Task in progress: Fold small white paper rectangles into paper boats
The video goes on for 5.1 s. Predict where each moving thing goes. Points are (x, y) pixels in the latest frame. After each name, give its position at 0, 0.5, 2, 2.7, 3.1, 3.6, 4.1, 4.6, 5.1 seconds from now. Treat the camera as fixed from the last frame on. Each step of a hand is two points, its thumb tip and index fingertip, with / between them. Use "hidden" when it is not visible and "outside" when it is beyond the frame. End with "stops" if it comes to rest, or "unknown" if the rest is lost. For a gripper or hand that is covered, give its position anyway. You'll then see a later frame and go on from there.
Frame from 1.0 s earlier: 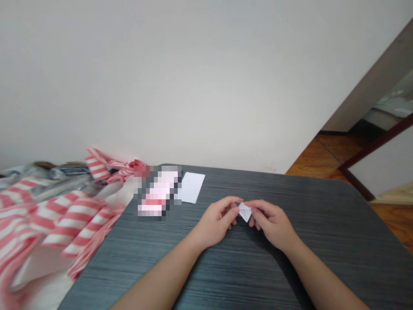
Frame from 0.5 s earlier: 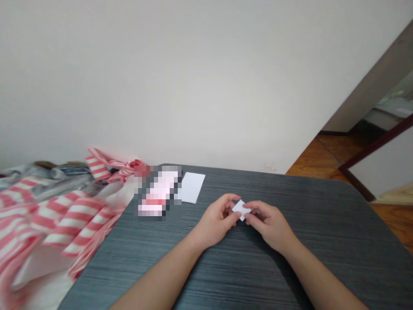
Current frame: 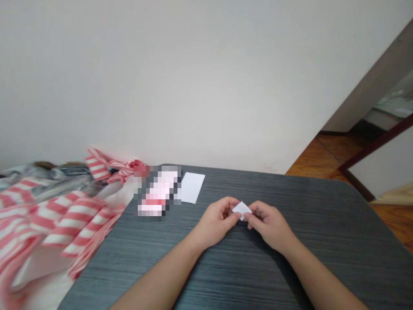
small folded white paper: (242, 209) (241, 213) (244, 217) (244, 217) (241, 209) (242, 211) (241, 212) (241, 212) (240, 218)
left hand: (242, 215)/(242, 209) (242, 219)/(241, 227) (243, 223)/(243, 230) (243, 224)/(242, 231) (242, 216)/(241, 224) (242, 213)/(243, 220) (239, 209)/(240, 221) (239, 208)/(238, 218) (241, 209)/(239, 216)
right hand: (245, 215)/(246, 218) (246, 214)/(245, 216) (248, 210)/(249, 218) (247, 211)/(249, 217) (247, 212)/(249, 221) (248, 211)/(251, 222) (248, 211)/(251, 221) (249, 212)/(253, 222) (247, 215)/(251, 226)

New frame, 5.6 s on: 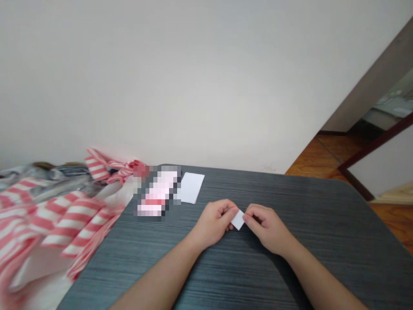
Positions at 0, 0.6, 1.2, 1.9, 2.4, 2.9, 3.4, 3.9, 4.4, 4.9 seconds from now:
left hand: (240, 210)/(238, 218) (237, 208)/(237, 221) (239, 209)/(240, 221) (239, 210)/(237, 221) (239, 212)/(238, 226) (243, 215)/(242, 219) (241, 213)/(239, 223) (240, 211)/(238, 222) (240, 212)/(237, 222) (242, 215)/(240, 226)
right hand: (245, 216)/(249, 228) (249, 212)/(253, 223) (249, 212)/(252, 224) (243, 224)/(240, 224) (244, 216)/(244, 223) (247, 212)/(248, 219) (246, 214)/(245, 216) (244, 214)/(248, 225) stops

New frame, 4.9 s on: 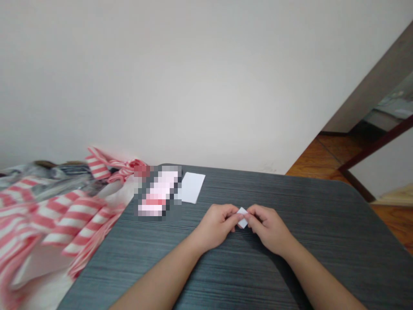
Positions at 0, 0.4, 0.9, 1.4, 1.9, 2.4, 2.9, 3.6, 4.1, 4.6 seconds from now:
right hand: (245, 214)/(249, 226) (244, 216)/(248, 227) (249, 213)/(252, 224) (249, 213)/(252, 223) (249, 213)/(254, 225) (248, 215)/(252, 227) (251, 211)/(252, 222) (248, 215)/(251, 225) (248, 214)/(249, 227) (250, 216)/(244, 218)

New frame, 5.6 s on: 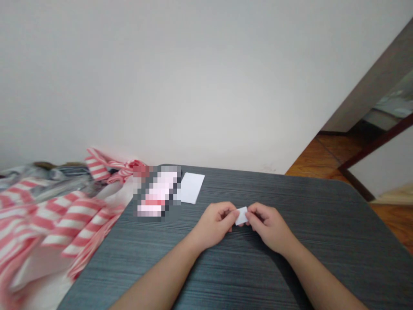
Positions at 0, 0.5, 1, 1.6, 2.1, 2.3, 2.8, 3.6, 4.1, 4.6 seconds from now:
right hand: (247, 214)/(249, 223) (245, 217)/(248, 228) (245, 219)/(250, 231) (246, 218)/(242, 221) (245, 222)/(239, 223) (246, 219)/(242, 224) (247, 215)/(247, 220) (245, 216)/(247, 226) stops

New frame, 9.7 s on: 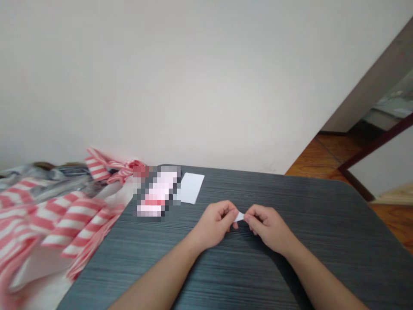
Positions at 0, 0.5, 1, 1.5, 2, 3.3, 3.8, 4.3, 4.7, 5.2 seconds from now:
left hand: (239, 212)/(236, 222) (241, 214)/(243, 212) (242, 216)/(243, 220) (244, 222)/(242, 223) (243, 221)/(243, 220) (242, 216)/(242, 207) (241, 218)/(239, 224) (240, 219)/(236, 229) (243, 219)/(237, 232) (244, 221)/(237, 233)
right hand: (246, 217)/(250, 228) (249, 214)/(253, 224) (243, 216)/(246, 217) (241, 217)/(244, 217) (243, 217)/(242, 214) (244, 216)/(243, 209) (242, 215)/(244, 215) (243, 215)/(244, 221) (240, 219)/(239, 222) (241, 219)/(239, 221)

